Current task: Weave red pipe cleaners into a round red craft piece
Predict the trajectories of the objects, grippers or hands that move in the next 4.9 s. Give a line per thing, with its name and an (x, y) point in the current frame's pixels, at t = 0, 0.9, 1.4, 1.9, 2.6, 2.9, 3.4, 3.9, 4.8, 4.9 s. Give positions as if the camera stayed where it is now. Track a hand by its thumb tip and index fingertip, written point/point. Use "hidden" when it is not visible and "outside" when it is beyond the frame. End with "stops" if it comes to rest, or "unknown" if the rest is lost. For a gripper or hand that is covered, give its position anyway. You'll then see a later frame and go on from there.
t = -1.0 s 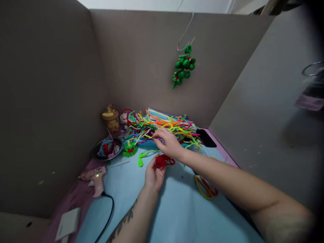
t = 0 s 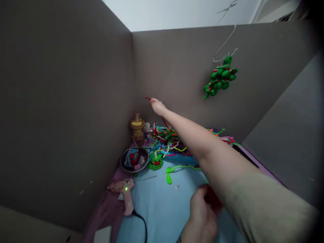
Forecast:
round red woven craft piece: (213, 198) (216, 197) (217, 197) (215, 197) (209, 184) (214, 170) (238, 153) (236, 154) (228, 150) (229, 150)
red pipe cleaner: (163, 119) (156, 130) (158, 123) (155, 111) (303, 137) (291, 191) (303, 186) (271, 166) (254, 197) (254, 191)
left hand: (208, 186)/(211, 188) (206, 188)/(207, 186) (207, 188)/(207, 186) (206, 187)/(206, 186) (204, 181)/(198, 175) (210, 171)/(199, 162) (233, 154)/(222, 145) (236, 158)/(221, 145) (246, 164)/(223, 152) (244, 163)/(222, 153)
right hand: (149, 101)/(149, 102) (160, 134)/(157, 134) (162, 121)/(160, 118) (157, 101)/(157, 97) outside (279, 158)/(264, 150) (287, 154)/(274, 153) (258, 160)/(253, 162) (243, 168)/(236, 160) (242, 169)/(237, 161)

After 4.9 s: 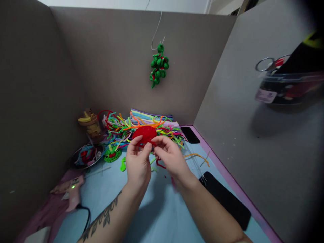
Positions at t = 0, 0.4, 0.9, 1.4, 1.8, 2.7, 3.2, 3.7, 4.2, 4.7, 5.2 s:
round red woven craft piece: (145, 134) (146, 135) (163, 143) (156, 159) (156, 160) (153, 164) (150, 166) (151, 163) (152, 164) (156, 162) (157, 157)
red pipe cleaner: (158, 163) (153, 174) (177, 158) (180, 170) (173, 171) (171, 174) (165, 171) (169, 170) (167, 179) (170, 179) (171, 173)
left hand: (152, 143)/(142, 137) (152, 144)/(143, 139) (166, 155)/(167, 146) (154, 148)/(156, 150) (155, 147)/(157, 151) (157, 151)/(155, 139) (153, 151)/(152, 141) (152, 149)/(149, 147) (152, 151)/(156, 143) (153, 152)/(159, 146) (155, 148)/(158, 142)
right hand: (154, 148)/(152, 142) (153, 144)/(154, 143) (166, 136)/(168, 140) (159, 147)/(160, 149) (158, 145)/(160, 149) (155, 145)/(158, 149) (151, 150)/(156, 149) (153, 149)/(156, 149) (156, 147)/(158, 151) (157, 146)/(159, 149) (160, 143)/(161, 146)

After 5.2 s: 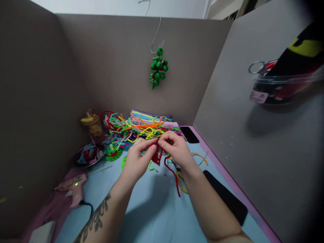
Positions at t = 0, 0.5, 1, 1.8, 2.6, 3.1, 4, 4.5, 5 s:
round red woven craft piece: (157, 155) (161, 160) (166, 170) (159, 153) (161, 159) (157, 167) (160, 173) (159, 160) (158, 158)
red pipe cleaner: (170, 169) (189, 143) (197, 154) (196, 150) (194, 134) (193, 139) (192, 142) (186, 141) (181, 140)
left hand: (155, 146)/(158, 141) (158, 150)/(160, 151) (162, 159)/(162, 162) (160, 154)/(160, 148) (163, 153)/(156, 131) (159, 153)/(159, 138) (160, 158)/(159, 145) (157, 153)/(152, 159) (154, 151)/(153, 158)
right hand: (159, 141)/(161, 144) (161, 148)/(158, 151) (162, 152)/(160, 156) (161, 151)/(159, 153) (162, 149)/(157, 149) (163, 149)/(159, 153) (163, 152)/(156, 155) (164, 150)/(162, 154) (162, 149)/(161, 153)

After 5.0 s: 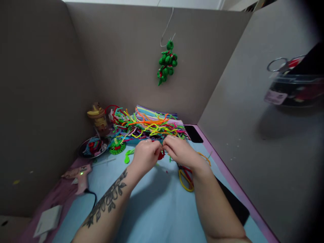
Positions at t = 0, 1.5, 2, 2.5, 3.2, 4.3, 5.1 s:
round red woven craft piece: (161, 154) (157, 135) (155, 131) (157, 133) (156, 132) (154, 134) (156, 132)
red pipe cleaner: (186, 138) (187, 173) (184, 177) (188, 176) hidden (170, 168) (186, 156)
left hand: (157, 147)/(156, 154) (168, 143)/(164, 137) (154, 135)/(155, 131) (160, 138)/(158, 132) (164, 140)/(159, 132) (160, 141)/(160, 145) (154, 136)/(155, 136)
right hand: (165, 146)/(165, 149) (170, 136)/(168, 137) (165, 139)/(163, 140) (168, 136)/(167, 138) (166, 139)/(164, 139) (165, 138)/(164, 142) (166, 137)/(162, 136)

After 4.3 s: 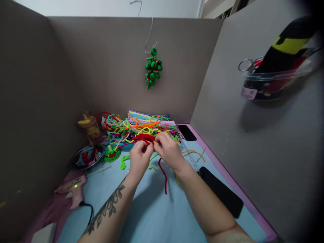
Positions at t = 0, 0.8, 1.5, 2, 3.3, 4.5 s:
round red woven craft piece: (145, 138) (147, 137) (145, 136) (148, 137) (153, 147) (157, 147)
red pipe cleaner: (163, 170) (177, 156) (188, 146) (189, 148) (168, 143) (169, 140)
left hand: (152, 144)/(152, 149) (145, 140)/(146, 141) (143, 137)/(141, 134) (148, 139)/(147, 136) (158, 153)/(158, 138) (156, 151)/(157, 135)
right hand: (156, 141)/(155, 145) (157, 140)/(152, 140) (157, 138)/(155, 138) (157, 137)/(157, 138) (158, 146)/(161, 145) (160, 143)/(164, 142)

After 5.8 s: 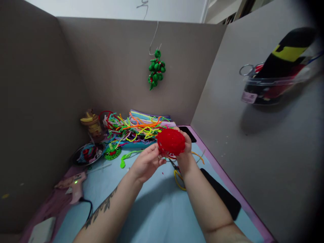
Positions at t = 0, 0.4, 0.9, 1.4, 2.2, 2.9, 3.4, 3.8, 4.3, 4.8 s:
round red woven craft piece: (171, 142) (166, 141) (171, 143) (168, 151) (153, 147) (147, 143) (135, 139) (132, 137) (150, 146) (154, 150)
red pipe cleaner: (169, 157) (168, 158) (157, 139) (161, 141) (168, 145) (166, 138) (156, 146) (157, 142) (163, 124) (167, 128)
left hand: (160, 148)/(165, 146) (155, 146)/(156, 149) (158, 148)/(156, 147) (154, 142)/(155, 142) (163, 155)/(159, 136) (156, 148)/(153, 135) (142, 142)/(138, 130) (139, 140)/(135, 129) (156, 151)/(154, 136) (158, 156)/(159, 140)
right hand: (180, 130)/(177, 137) (176, 130)/(175, 137) (183, 132)/(178, 137) (176, 137)/(178, 141) (158, 147)/(160, 147) (162, 141)/(163, 137) (166, 154)/(161, 150) (166, 142)/(167, 144) (169, 132)/(170, 135) (171, 134)/(174, 137)

